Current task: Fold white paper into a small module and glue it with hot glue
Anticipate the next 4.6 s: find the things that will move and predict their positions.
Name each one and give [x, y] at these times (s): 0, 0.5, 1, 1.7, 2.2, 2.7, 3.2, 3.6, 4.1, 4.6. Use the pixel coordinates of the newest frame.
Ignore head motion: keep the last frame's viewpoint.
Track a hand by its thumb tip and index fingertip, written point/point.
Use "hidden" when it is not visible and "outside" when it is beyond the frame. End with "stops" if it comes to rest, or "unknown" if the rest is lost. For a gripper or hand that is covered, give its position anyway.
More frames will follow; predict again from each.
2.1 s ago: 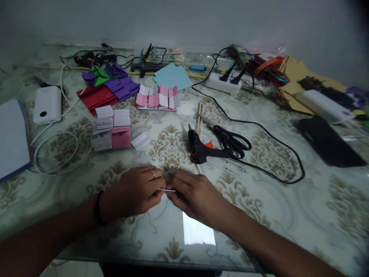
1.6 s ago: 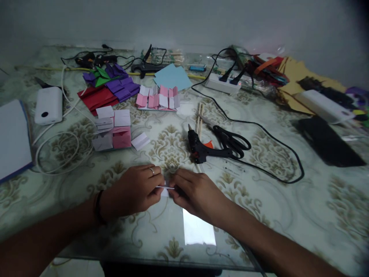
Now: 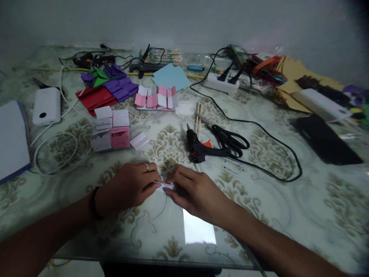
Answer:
folded white paper module: [165, 186] [163, 187] [164, 187] [164, 184] [161, 185] [160, 177] [158, 181] [157, 183] stops
black hot glue gun: [198, 148] [198, 148] [198, 148] [198, 148] [198, 148] [198, 148] [204, 146] [216, 140] [214, 142] [213, 143]
left hand: [157, 182]/[159, 185] [159, 183]/[159, 187] [158, 182]/[156, 186] [158, 179]/[159, 186] [163, 197]/[171, 176] [151, 185]/[162, 182] [150, 185]/[169, 175] [152, 189]/[168, 180] [154, 182]/[166, 179] [147, 187]/[169, 177]
right hand: [167, 191]/[167, 186] [167, 186]/[168, 187] [168, 188]/[168, 187] [173, 185]/[174, 187] [206, 156]/[206, 163] [208, 158]/[203, 144] [207, 156]/[206, 147] [206, 148]/[207, 150] [197, 152]/[209, 160] [198, 152]/[200, 156]

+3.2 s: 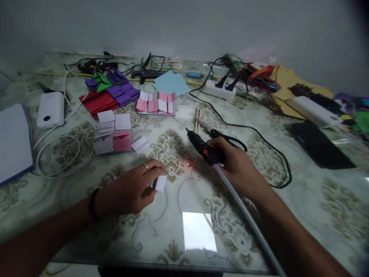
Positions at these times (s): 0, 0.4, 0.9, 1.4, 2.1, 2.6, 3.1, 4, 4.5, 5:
folded white paper module: [160, 183] [158, 186] [158, 183] [157, 185] [158, 183] [155, 187] [157, 184] [156, 184] [154, 183] [152, 182]
black hot glue gun: [204, 149] [215, 144] [214, 145] [213, 147] [219, 144] [227, 148] [225, 150] [210, 186] [192, 194] [186, 192]
left hand: [151, 188]/[170, 177] [154, 192]/[169, 183] [156, 185]/[167, 181] [148, 190]/[170, 179] [151, 187]/[169, 180] [150, 193]/[170, 185] [150, 186]/[168, 181] [153, 176]/[156, 180] [152, 180]/[162, 182] [143, 183]/[164, 179]
right hand: [207, 160]/[206, 151] [206, 152]/[207, 154] [198, 156]/[209, 163] [198, 155]/[201, 159] [202, 152]/[211, 168] [207, 155]/[211, 165] [204, 159]/[211, 168] [197, 199]/[197, 195] [180, 197]/[187, 204] [177, 197]/[176, 198]

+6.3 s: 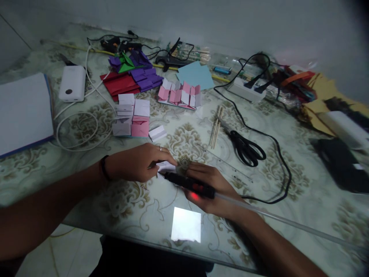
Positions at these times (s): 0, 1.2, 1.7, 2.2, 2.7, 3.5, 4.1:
black hot glue gun: [191, 184] [199, 183] [203, 182] [207, 180] [211, 179] [208, 181] [224, 156]
right hand: [181, 187]/[192, 193] [192, 186]/[202, 192] [194, 184]/[198, 190] [198, 184]/[203, 189] [202, 182]/[208, 189] [202, 185]/[207, 189] [224, 163]/[222, 159]

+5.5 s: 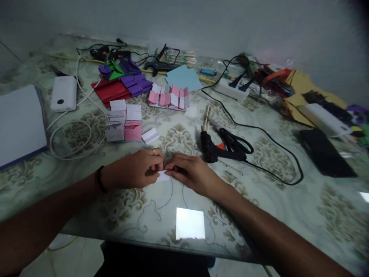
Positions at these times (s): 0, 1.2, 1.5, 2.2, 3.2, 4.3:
folded white paper module: [163, 175] [165, 168] stops
left hand: [158, 172]/[160, 175] [159, 167]/[161, 168] stops

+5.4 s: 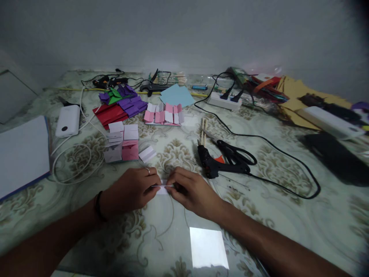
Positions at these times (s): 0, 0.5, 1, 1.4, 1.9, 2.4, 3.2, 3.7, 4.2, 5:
folded white paper module: [148, 154] [148, 154] [148, 154] [148, 154] [148, 154] [148, 154] [148, 154] [148, 154] [149, 161] [167, 179]
left hand: [157, 186]/[157, 189] [159, 188]/[159, 192] [158, 188]/[158, 192] [157, 185]/[156, 189] [156, 183]/[156, 187] [155, 181]/[153, 186] [160, 182]/[166, 185] [158, 174]/[161, 169] [145, 159]/[149, 160] [158, 178]/[166, 182]
right hand: [167, 187]/[167, 188] [167, 190]/[167, 191] [167, 191]/[167, 191] [168, 188]/[167, 188] [169, 186]/[167, 186] [167, 186]/[168, 188] [167, 186]/[170, 189] [167, 188]/[170, 193] [165, 192]/[165, 192] [172, 181]/[168, 181]

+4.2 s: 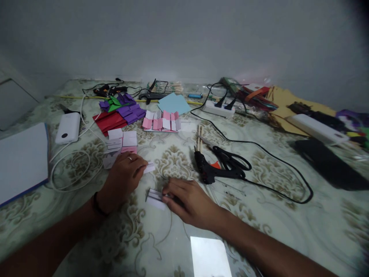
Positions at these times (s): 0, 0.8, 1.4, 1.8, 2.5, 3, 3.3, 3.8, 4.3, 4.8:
folded white paper module: [156, 199] [158, 198] [156, 187] [151, 175] [148, 170] stops
folded white paper module: [148, 167] [165, 185] [170, 178] [163, 185] [163, 190] [163, 191] [164, 193] [161, 193] stops
black hot glue gun: [206, 169] [206, 169] [206, 169] [206, 169] [206, 169] [206, 169] [206, 169] [206, 169] [205, 169] [226, 184]
left hand: [143, 165]/[148, 166] [156, 184]/[165, 188] [153, 183]/[156, 186] [150, 173]/[155, 172] [155, 193]/[164, 189] [155, 185]/[162, 186] [156, 190]/[164, 194] [155, 190]/[167, 188] [154, 190]/[167, 186] [151, 196]/[166, 187]
right hand: [164, 198]/[164, 198] [170, 187]/[167, 187] [178, 178]/[180, 183] [171, 184]/[169, 184] [165, 192]/[162, 186] [167, 188]/[164, 188] [167, 186]/[165, 189] [207, 169]/[200, 167] [218, 176]/[208, 165] [207, 187]/[211, 193]

